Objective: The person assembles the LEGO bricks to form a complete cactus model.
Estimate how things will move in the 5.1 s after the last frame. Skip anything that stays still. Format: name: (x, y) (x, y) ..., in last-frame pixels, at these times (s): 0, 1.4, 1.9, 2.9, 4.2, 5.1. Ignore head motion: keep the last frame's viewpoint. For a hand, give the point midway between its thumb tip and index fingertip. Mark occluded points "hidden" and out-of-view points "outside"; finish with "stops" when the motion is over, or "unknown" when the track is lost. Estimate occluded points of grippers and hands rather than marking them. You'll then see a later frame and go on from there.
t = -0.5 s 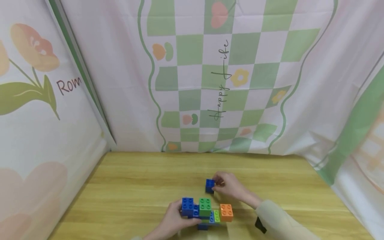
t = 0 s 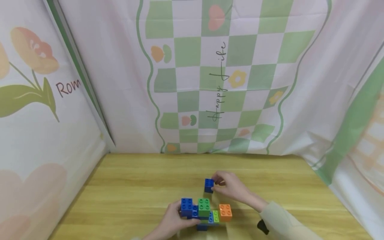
blue square LEGO brick: (209, 185) (209, 188) (207, 194) (205, 198) stops
right hand: (220, 184) (220, 188) (217, 193) (213, 198) stops

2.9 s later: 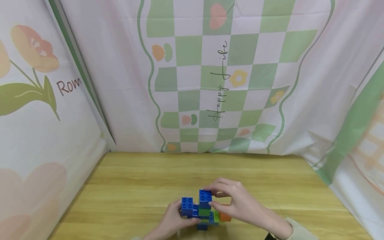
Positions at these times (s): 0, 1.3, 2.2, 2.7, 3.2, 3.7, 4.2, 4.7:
left hand: (206, 213) (206, 212) (207, 212) (207, 212) (204, 212) (199, 211) (198, 211) (198, 207)
right hand: (214, 198) (214, 200) (214, 199) (222, 198) (229, 206) (232, 210) (234, 211) (234, 207)

